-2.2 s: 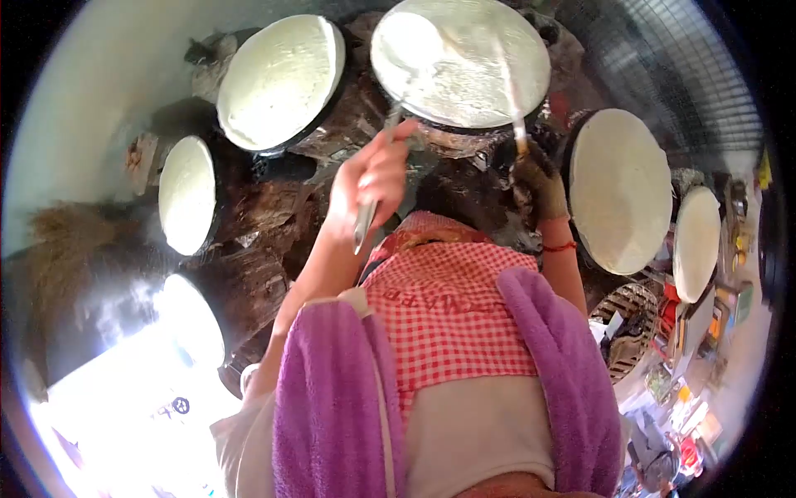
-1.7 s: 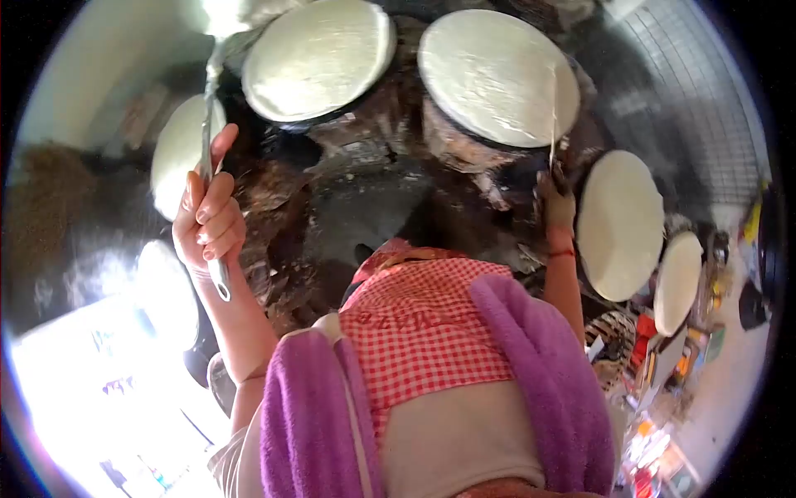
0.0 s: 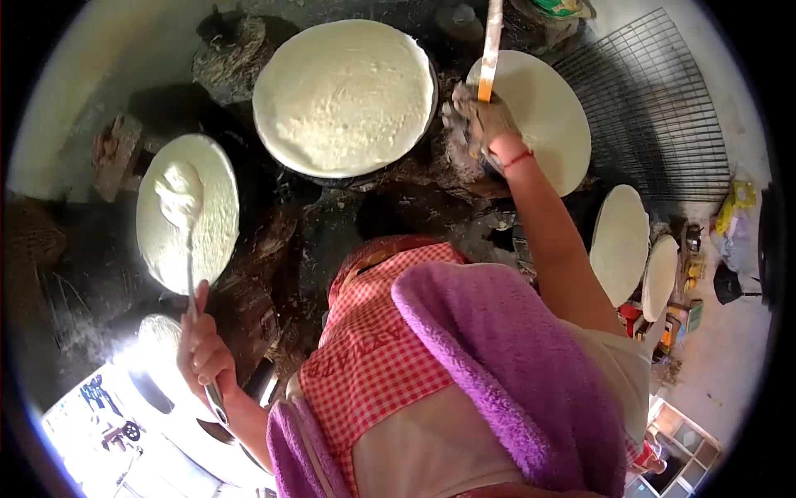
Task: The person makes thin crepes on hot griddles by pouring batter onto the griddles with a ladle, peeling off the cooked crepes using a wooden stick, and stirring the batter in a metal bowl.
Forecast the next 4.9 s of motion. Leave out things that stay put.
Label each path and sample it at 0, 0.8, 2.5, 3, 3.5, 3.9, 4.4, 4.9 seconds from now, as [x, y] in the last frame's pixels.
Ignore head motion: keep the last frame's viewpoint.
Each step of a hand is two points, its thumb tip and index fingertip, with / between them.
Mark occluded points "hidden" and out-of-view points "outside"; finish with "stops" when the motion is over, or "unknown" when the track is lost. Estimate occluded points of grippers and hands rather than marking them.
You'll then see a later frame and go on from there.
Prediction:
metal ladle: [190, 268] [189, 279] hidden [644, 278] [465, 377] [213, 265] [303, 78] [326, 58]
flat wooden stick: [491, 47] outside hidden hidden [572, 168] [395, 98] [401, 76] [427, 99]
thin round crepe: [345, 97] [337, 82] hidden [667, 276] stops
right hand: [470, 106]/[462, 91] [387, 3]/outside unknown

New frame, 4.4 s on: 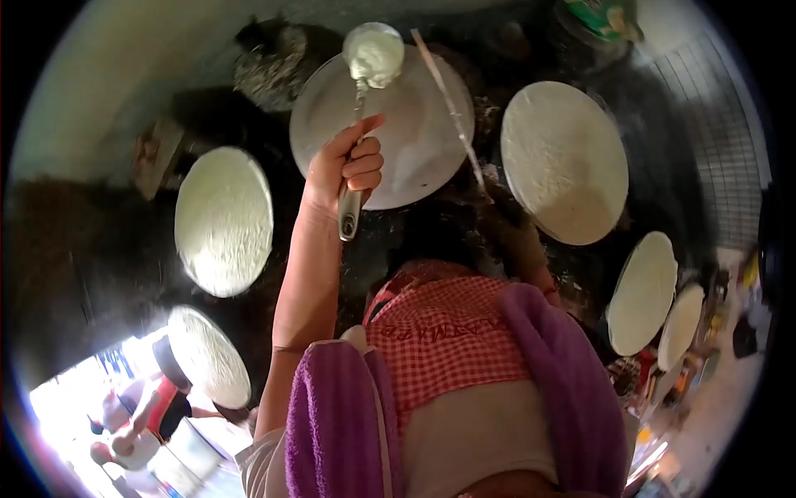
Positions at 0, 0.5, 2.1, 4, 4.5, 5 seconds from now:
metal ladle: [358, 115] [380, 80] [226, 285] [238, 330] [252, 249] [320, 216]
flat wooden stick: [453, 115] [475, 134] [413, 116] [430, 67] [377, 118] [389, 153]
left hand: [355, 123]/[381, 119] [394, 116]/[390, 109] [254, 309]/[256, 288] [274, 352]/[270, 327] [272, 278]/[268, 260] [340, 263]/[318, 239]
right hand: [484, 219]/[485, 191] [479, 214]/[473, 198] [428, 157]/[425, 151] [477, 106]/[468, 100] [451, 135]/[442, 120] [462, 174]/[452, 158]

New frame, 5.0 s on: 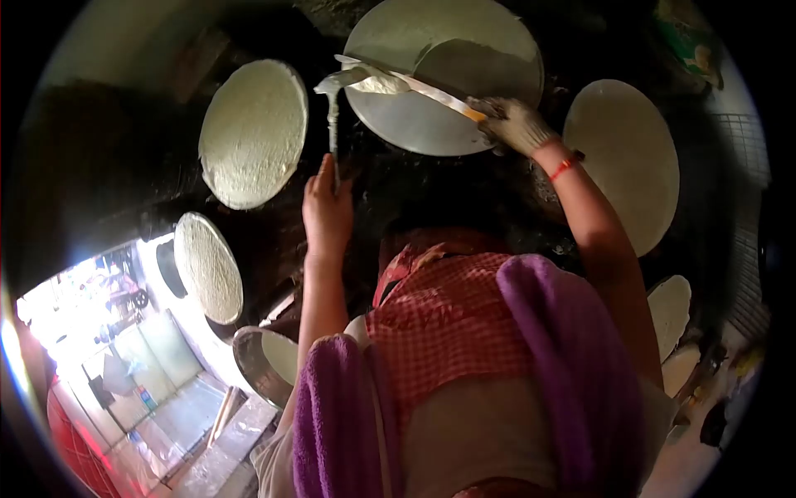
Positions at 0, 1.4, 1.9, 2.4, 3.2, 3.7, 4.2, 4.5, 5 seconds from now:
metal ladle: [333, 134] [208, 280] [233, 285] [239, 286] [220, 297] [225, 287] [264, 217] [329, 164] [403, 174]
flat wooden stick: [417, 87] [463, 110] [509, 131] [518, 99] [503, 93] [445, 109] [436, 90] [438, 82] [433, 111]
left hand: [345, 184]/[327, 157] [230, 300]/[233, 280] [251, 304]/[256, 283] [259, 307]/[264, 287] [243, 313]/[244, 298] [249, 300]/[249, 285] [287, 255]/[293, 231] [333, 187]/[345, 170] [414, 174]/[424, 176]
right hand: [488, 122]/[482, 104] [488, 179]/[487, 183] [522, 200]/[525, 197] [524, 161]/[515, 170] [508, 144]/[503, 136] [460, 169]/[464, 153] [476, 148]/[470, 135] [482, 142]/[477, 128] [478, 170]/[466, 172]

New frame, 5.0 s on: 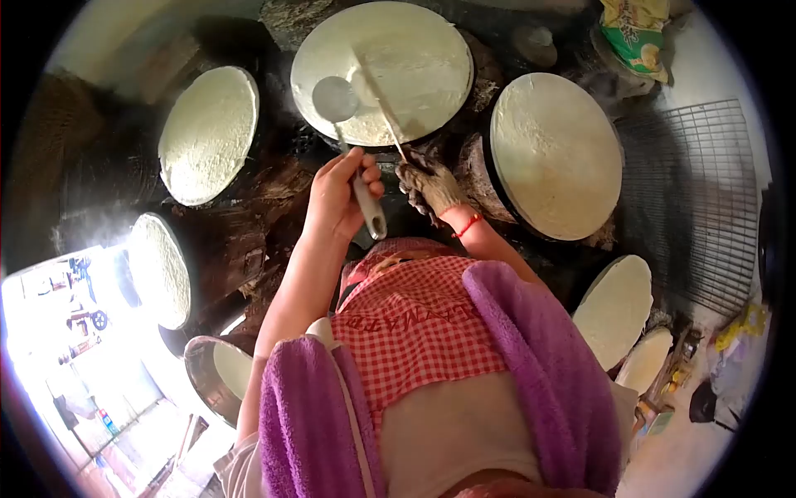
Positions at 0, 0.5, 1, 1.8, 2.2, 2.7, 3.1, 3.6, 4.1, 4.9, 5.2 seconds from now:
metal ladle: [347, 149] [270, 178] [182, 331] [191, 396] [188, 398] [218, 437] [219, 440] [175, 394] [146, 332] [145, 346] [150, 341]
flat wooden stick: [381, 106] [373, 111] [306, 183] [227, 213] [157, 232] [155, 262] [149, 344] [206, 173] [265, 110] [182, 125] [284, 29]
left hand: [357, 149]/[366, 152] [259, 195]/[287, 171] [188, 350]/[193, 328] [200, 409]/[195, 392] [198, 412]/[190, 394] [228, 443]/[218, 433] [228, 446]/[219, 437] [184, 410]/[183, 396] [145, 351]/[146, 330] [151, 368]/[151, 347] [154, 365]/[154, 344]
right hand: [421, 159]/[409, 162] [418, 164]/[419, 149] [360, 237]/[356, 214] [270, 249]/[269, 232] [201, 267]/[198, 259] [198, 282]/[197, 275] [187, 350]/[184, 346] [244, 248]/[244, 241] [275, 161]/[275, 156] [194, 166]/[195, 157] [271, 71]/[275, 66]

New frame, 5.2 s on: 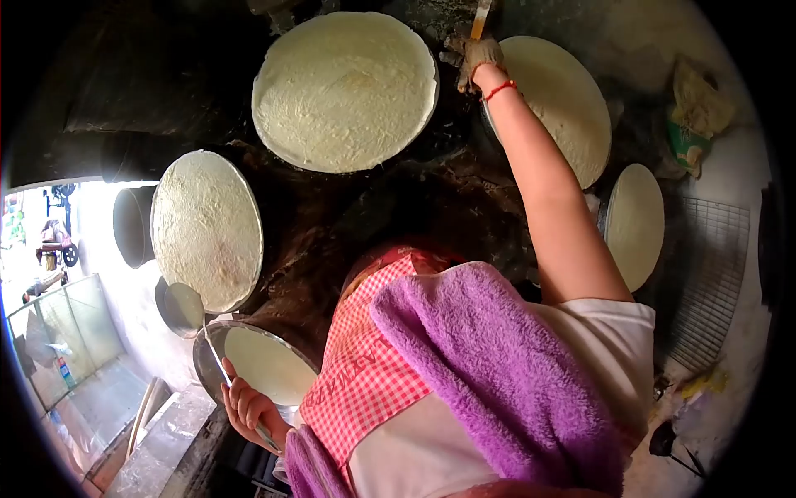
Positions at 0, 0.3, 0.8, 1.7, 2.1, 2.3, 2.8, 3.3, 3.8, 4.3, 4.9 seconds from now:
metal ladle: [214, 352] [217, 350] [225, 366] [249, 373] [433, 377] [494, 383] [601, 397] [586, 398] [337, 466] [279, 393] [274, 391]
flat wooden stick: [481, 17] [423, 6] outside [652, 94] [672, 406] hidden hidden hidden [408, 391] [296, 393] [276, 380]
thin round crepe: [345, 91] [343, 91] [336, 85] [441, 169] [617, 371] [627, 398] [627, 421] [625, 397] stops
left hand: [221, 389]/[226, 359] [228, 392]/[230, 360] [235, 398]/[235, 366] [256, 396]/[264, 375] [409, 393]/[434, 387] [470, 398]/[493, 392] [587, 414]/[594, 408] [568, 418]/[585, 412] [336, 467]/[337, 463] [296, 406]/[294, 400] [280, 391]/[285, 391]
right hand: [448, 50]/[444, 44] [411, 32]/[423, 27] [393, 18]/[400, 20] [584, 178]/[587, 122] [656, 402]/[659, 392] [655, 425]/[663, 421] [635, 422]/[638, 421] [609, 404]/[612, 400] [470, 409]/[464, 390] [306, 406]/[303, 388] [298, 387]/[292, 378]

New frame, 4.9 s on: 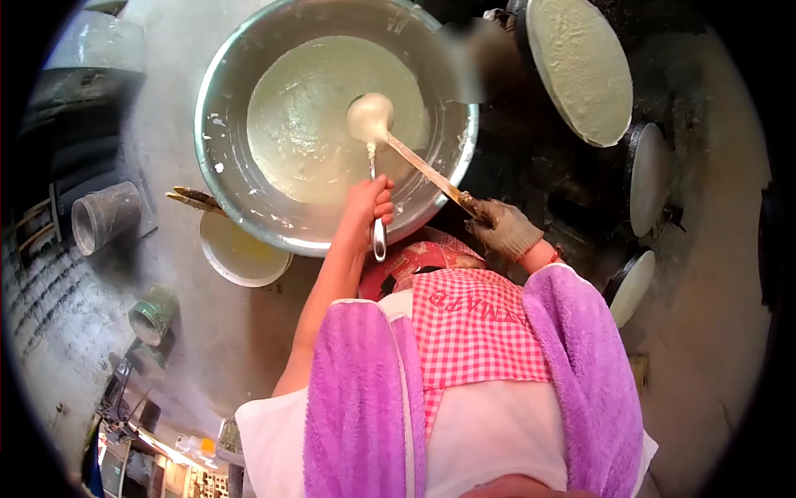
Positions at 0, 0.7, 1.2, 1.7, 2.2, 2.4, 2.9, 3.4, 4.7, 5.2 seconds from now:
metal ladle: [372, 164] [496, 460] [331, 310] [537, 224] [695, 235] [673, 235] [675, 173] [672, 138] [687, 130] [703, 141]
flat wooden stick: [425, 171] [650, 266] [546, 225] [637, 213] [667, 258] [660, 251] [662, 221] [667, 207] [660, 194] [667, 183]
left hand: [384, 176]/[389, 186] [451, 468]/[531, 398] [336, 347]/[375, 324] [519, 253]/[533, 258] [696, 232]/[691, 243] [675, 237]/[669, 241] [669, 188]/[670, 176] [672, 154]/[660, 146] [680, 153]/[669, 141] [695, 162]/[686, 150]
right hand: [471, 223]/[466, 204] [638, 293]/[602, 247] [593, 296]/[571, 257] [613, 265]/[622, 246] [641, 290]/[640, 280] [637, 281]/[636, 273] [642, 235]/[644, 231] [656, 229]/[654, 223] [649, 219]/[642, 216] [654, 218]/[649, 209]

